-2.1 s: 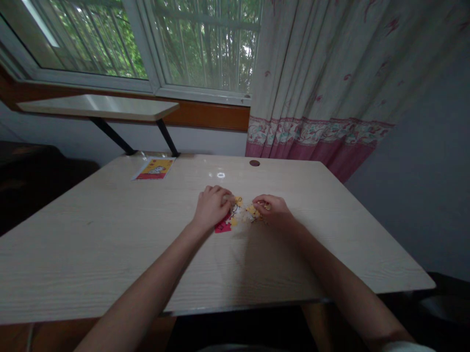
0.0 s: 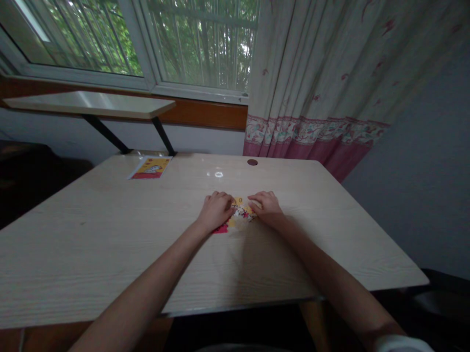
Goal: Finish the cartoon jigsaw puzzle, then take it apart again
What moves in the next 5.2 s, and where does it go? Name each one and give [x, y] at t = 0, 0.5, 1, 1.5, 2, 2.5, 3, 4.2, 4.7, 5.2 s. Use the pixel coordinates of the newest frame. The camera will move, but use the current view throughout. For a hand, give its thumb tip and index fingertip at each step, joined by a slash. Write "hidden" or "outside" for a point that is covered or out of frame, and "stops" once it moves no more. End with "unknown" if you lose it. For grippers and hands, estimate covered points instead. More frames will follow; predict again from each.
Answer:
left hand: [235, 208]/[234, 204] [239, 202]/[239, 192] [239, 204]/[235, 198] [238, 210]/[235, 204] [238, 211]/[239, 204] [244, 201]/[244, 195] [242, 198]/[239, 193] [229, 212]/[229, 210] [242, 207]/[241, 199] [242, 204]/[243, 201]
right hand: [250, 203]/[248, 198] [247, 201]/[243, 197] [252, 204]/[251, 204] [242, 209]/[241, 202] [244, 208]/[244, 205] [246, 199]/[246, 195] [250, 196]/[251, 195] [249, 204]/[247, 206] [245, 202]/[245, 201] [246, 201]/[248, 200]

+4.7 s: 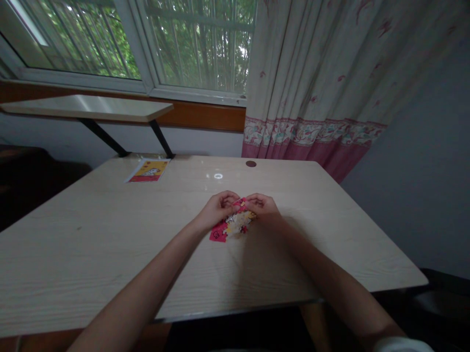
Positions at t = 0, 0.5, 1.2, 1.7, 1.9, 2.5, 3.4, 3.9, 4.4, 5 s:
left hand: [241, 209]/[239, 201] [241, 206]/[241, 203] [241, 201]/[240, 197] [240, 202]/[237, 200] [240, 203]/[239, 202] [236, 205]/[238, 205] [222, 217]/[224, 218] [239, 202]/[232, 199] [239, 199]/[233, 197] [237, 198]/[231, 197]
right hand: [244, 204]/[244, 203] [245, 203]/[246, 202] [247, 200]/[247, 199] [245, 205]/[243, 202] [245, 204]/[245, 203] [248, 205]/[246, 207] [242, 211]/[239, 208] [238, 212]/[237, 210] [240, 208]/[240, 209] [246, 207]/[244, 203]

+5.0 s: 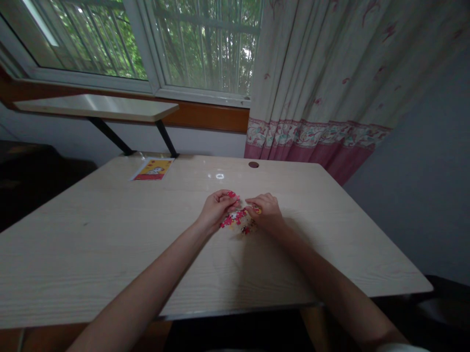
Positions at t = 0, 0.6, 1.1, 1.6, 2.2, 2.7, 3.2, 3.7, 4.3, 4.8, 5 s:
cartoon jigsaw puzzle pieces: [239, 217] [239, 218] [245, 218] [255, 217] [220, 224] [145, 215] [140, 218] [141, 214] stops
yellow and red cartoon picture sheet: [153, 169] [153, 169] [153, 169] [153, 169] [153, 169] [153, 169] [153, 169] [155, 174] [159, 180] stops
left hand: [240, 198]/[234, 197] [242, 200]/[239, 203] [232, 210]/[239, 205] [248, 219]/[253, 211] [214, 226]/[215, 222] [143, 217]/[148, 212] [137, 199]/[141, 194] unknown
right hand: [248, 207]/[246, 203] [246, 207]/[247, 206] [259, 209]/[258, 206] [263, 224]/[258, 205] [217, 241]/[216, 211] [137, 226]/[148, 206] [142, 201]/[153, 189] [230, 202]/[225, 199] [264, 198]/[261, 197] [257, 212]/[259, 196] [256, 214]/[259, 195]

